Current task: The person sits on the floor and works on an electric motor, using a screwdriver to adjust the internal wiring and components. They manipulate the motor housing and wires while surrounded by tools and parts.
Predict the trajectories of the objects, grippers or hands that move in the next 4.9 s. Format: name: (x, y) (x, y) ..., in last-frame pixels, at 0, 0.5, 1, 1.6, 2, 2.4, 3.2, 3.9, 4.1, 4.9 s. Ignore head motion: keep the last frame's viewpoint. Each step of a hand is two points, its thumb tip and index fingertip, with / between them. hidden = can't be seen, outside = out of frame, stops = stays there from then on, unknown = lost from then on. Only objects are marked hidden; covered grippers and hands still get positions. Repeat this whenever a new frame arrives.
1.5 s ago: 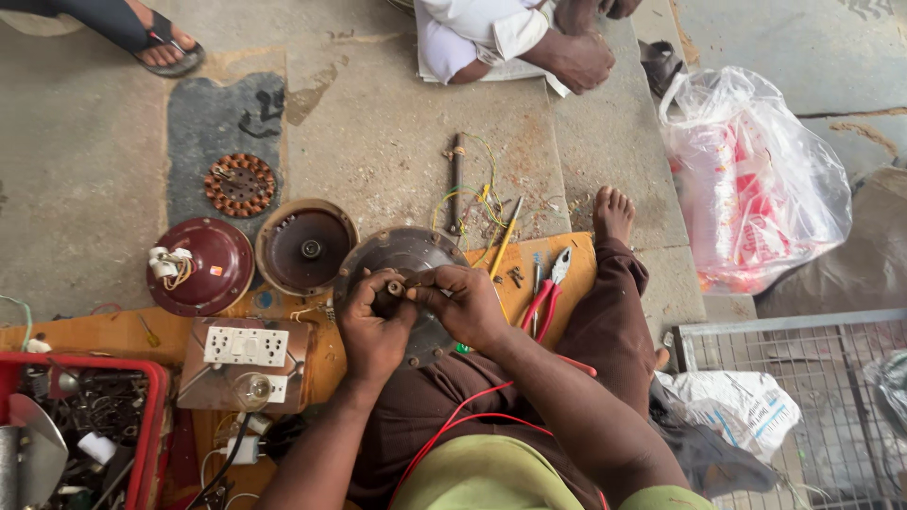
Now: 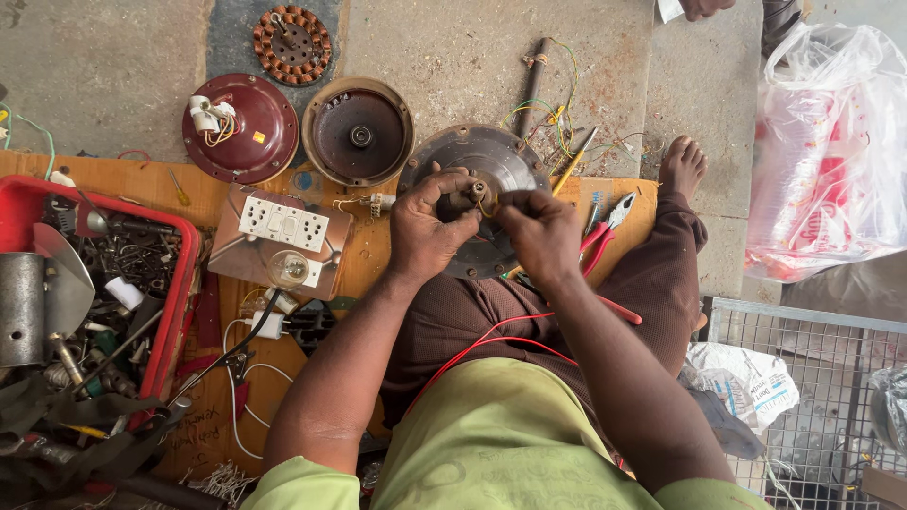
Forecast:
grey round fan motor: (475, 200) (476, 204) (476, 204) (474, 199) (483, 198) (485, 196) (488, 198) (491, 200) (487, 195) (490, 180)
left hand: (474, 213)/(472, 186) (467, 216)/(475, 189) (464, 215)/(477, 190) (468, 215)/(471, 186) (471, 214)/(469, 180) (470, 212)/(478, 182) (473, 217)/(481, 187) (476, 216)/(483, 191) (486, 209)/(481, 185) (498, 198)/(483, 177)
right hand: (500, 208)/(498, 202) (492, 218)/(493, 216) (493, 216)/(494, 212) (479, 200)/(498, 187) (490, 215)/(502, 209) (496, 212)/(499, 206) (494, 210)/(503, 204) (498, 215)/(500, 204) (590, 202)/(585, 203) (564, 244)/(568, 239)

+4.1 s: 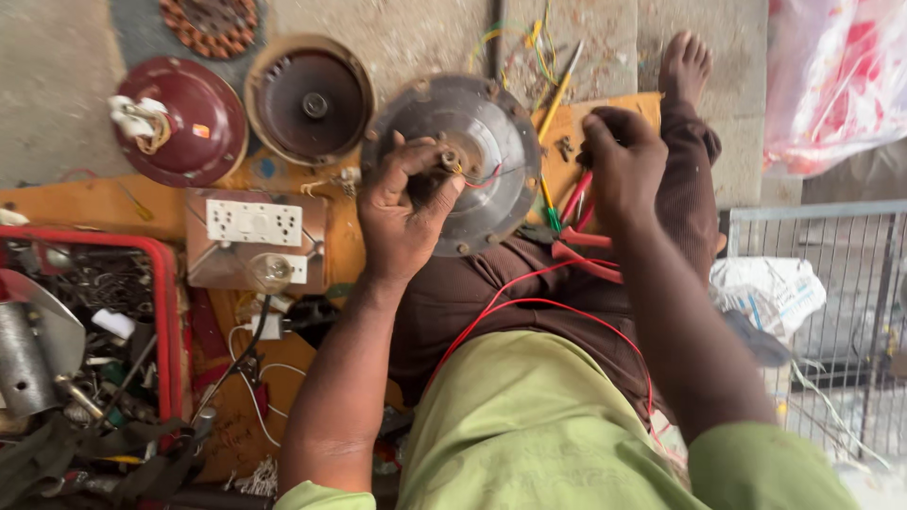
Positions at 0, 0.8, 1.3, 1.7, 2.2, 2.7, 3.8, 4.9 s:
green-handled screwdriver with yellow shaft: (548, 207) (546, 197) (636, 104) (626, 31) (494, 88) (475, 105) (479, 173) (555, 199)
left hand: (454, 181)/(442, 156) (466, 165)/(443, 144) (458, 172)/(435, 156) (455, 171)/(432, 157) (456, 171)/(434, 157) (459, 171)/(435, 157) stops
right hand: (576, 139)/(570, 139) (554, 185)/(557, 178) (669, 129)/(676, 89) (662, 18)/(645, 15) (519, 88)/outside (494, 117)/outside (504, 231)/(487, 185) (579, 232)/(603, 245)

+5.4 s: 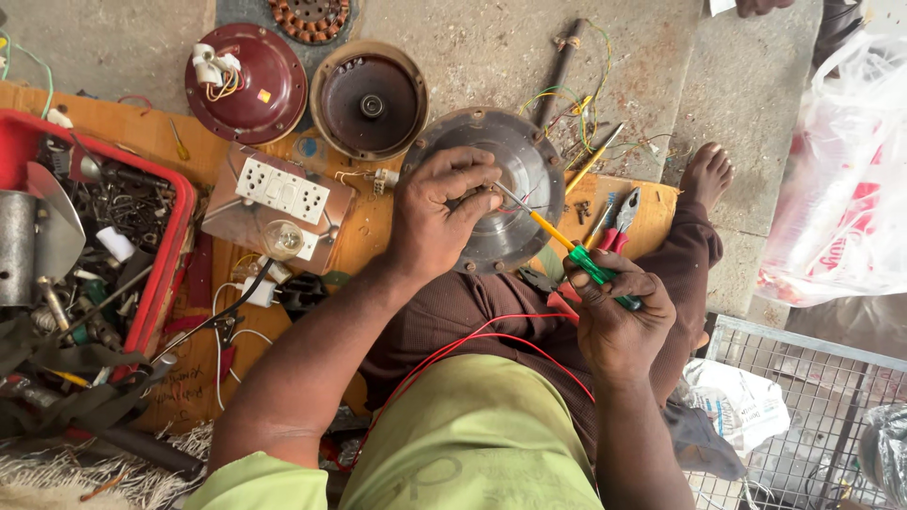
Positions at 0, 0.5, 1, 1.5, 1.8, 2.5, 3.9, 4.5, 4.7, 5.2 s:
grey round fan motor: (482, 190) (484, 192) (482, 191) (482, 191) (482, 191) (491, 185) (498, 180) stops
green-handled screwdriver with yellow shaft: (570, 246) (581, 235) (592, 213) (675, 208) (615, 229) (616, 238) (552, 269) (539, 264) (536, 262) (529, 252)
left hand: (495, 201)/(494, 174) (488, 190)/(497, 158) (499, 170)/(493, 97) (485, 21)/(467, 8) (477, 65)/(468, 59) (500, 178)/(484, 168) (504, 166)/(501, 152) (503, 159)/(493, 160) (503, 156)/(489, 160) (499, 152)/(487, 163)
right hand: (583, 285)/(607, 293) (596, 271)/(622, 281) (603, 248)/(636, 257) (687, 245)/(719, 248) (637, 262)/(669, 258) (638, 270)/(664, 261) (559, 288)/(554, 268) (551, 276)/(540, 258) (550, 273)/(537, 257) (547, 258)/(526, 260)

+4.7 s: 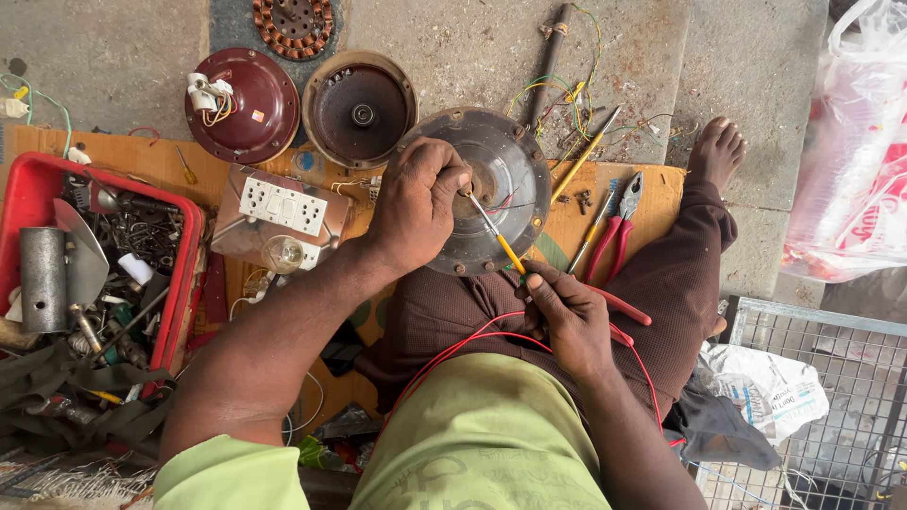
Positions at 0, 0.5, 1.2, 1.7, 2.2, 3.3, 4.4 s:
grey round fan motor: (468, 191) (467, 190) (464, 190) (454, 199) (454, 211) (457, 222) (451, 200)
green-handled screwdriver with yellow shaft: (522, 271) (513, 261) (568, 262) (542, 228) (515, 218) (592, 215) (524, 208)
left hand: (465, 169)/(453, 174) (463, 166)/(453, 176) (459, 153)/(461, 169) (426, 200)/(425, 191) (469, 223)/(479, 212) (485, 211)/(480, 201) (449, 182)/(448, 169)
right hand: (535, 281)/(524, 265) (531, 266)/(513, 269) (560, 292)/(562, 273) (508, 223)/(509, 228) (483, 210)/(496, 211) (570, 190)/(558, 214) (480, 199)/(480, 192)

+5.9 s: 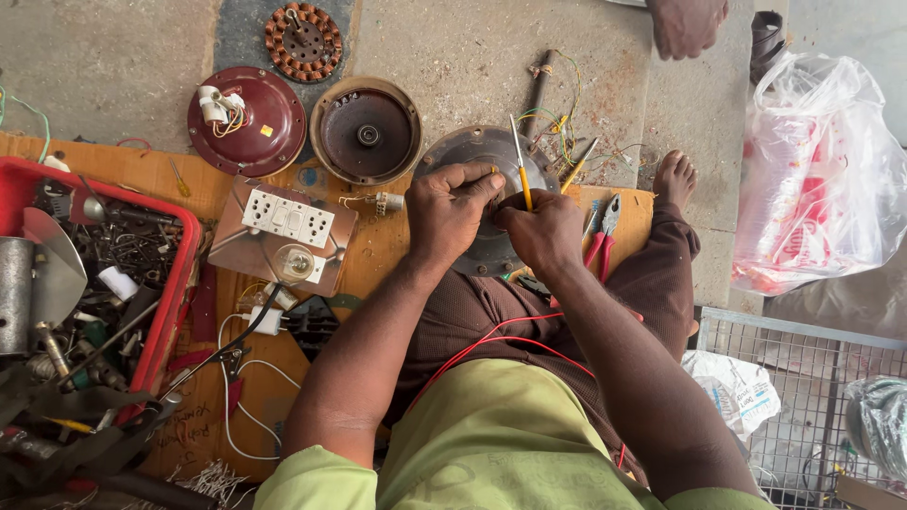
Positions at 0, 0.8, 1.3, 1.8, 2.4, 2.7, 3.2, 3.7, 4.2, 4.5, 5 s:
green-handled screwdriver with yellow shaft: (527, 200) (519, 197) (555, 206) (534, 218) (542, 200) (538, 203) (530, 203) (534, 214) (529, 217) (523, 219) (516, 218)
cutters with orange-red handles: (564, 302) (564, 302) (564, 302) (595, 299) (588, 246) stops
left hand: (498, 179)/(494, 170) (498, 180)/(496, 170) (499, 178)/(497, 169) (498, 192)/(497, 175) (489, 192)/(494, 174) (489, 192)/(496, 175) (491, 193)/(497, 176) (505, 195)/(507, 181) (513, 184)/(507, 175) (510, 191)/(514, 186) (492, 181)/(492, 182)
right hand: (501, 216)/(505, 209) (505, 200)/(525, 190) (514, 205)/(528, 195) (500, 216)/(508, 213) (502, 204)/(500, 197) (499, 203)/(502, 196) (506, 205)/(508, 198) (505, 207)/(511, 203) (502, 207)/(507, 197) (495, 205)/(500, 201) (490, 203)/(501, 201)

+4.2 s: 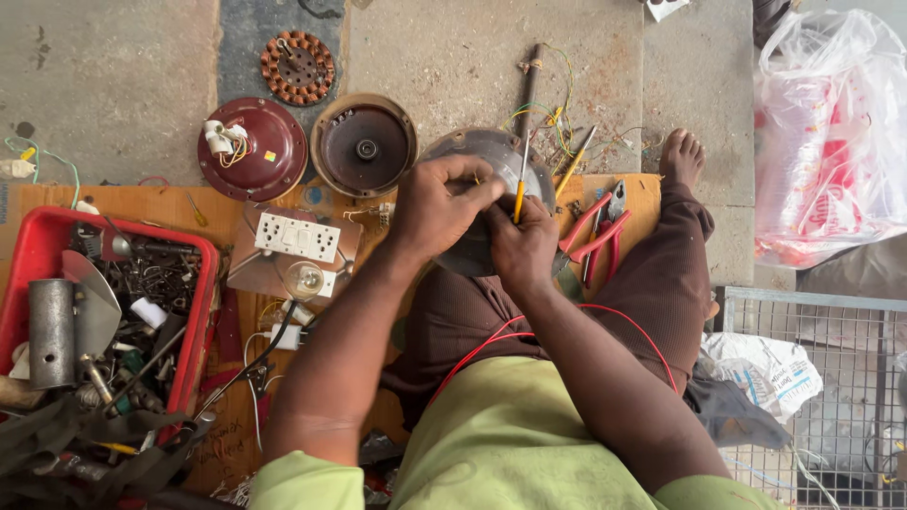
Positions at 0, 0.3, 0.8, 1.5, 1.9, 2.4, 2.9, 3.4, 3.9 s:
green-handled screwdriver with yellow shaft: (517, 211) (513, 214) (504, 214) (503, 209) (516, 201) (551, 265) (529, 263) stops
left hand: (491, 180)/(487, 172) (488, 188)/(490, 182) (473, 179)/(474, 181) (461, 170)/(463, 170) (476, 176)/(479, 173) (479, 184)/(474, 172) (471, 181)/(473, 171) (480, 177)/(480, 170) (481, 175)/(482, 170)
right hand: (489, 204)/(494, 194) (483, 203)/(489, 199) (476, 202)/(488, 199) (476, 204)/(484, 197) (476, 208)/(480, 201) (556, 276)/(548, 263) (538, 276)/(531, 268) (537, 271)/(528, 263) (533, 271)/(524, 263)

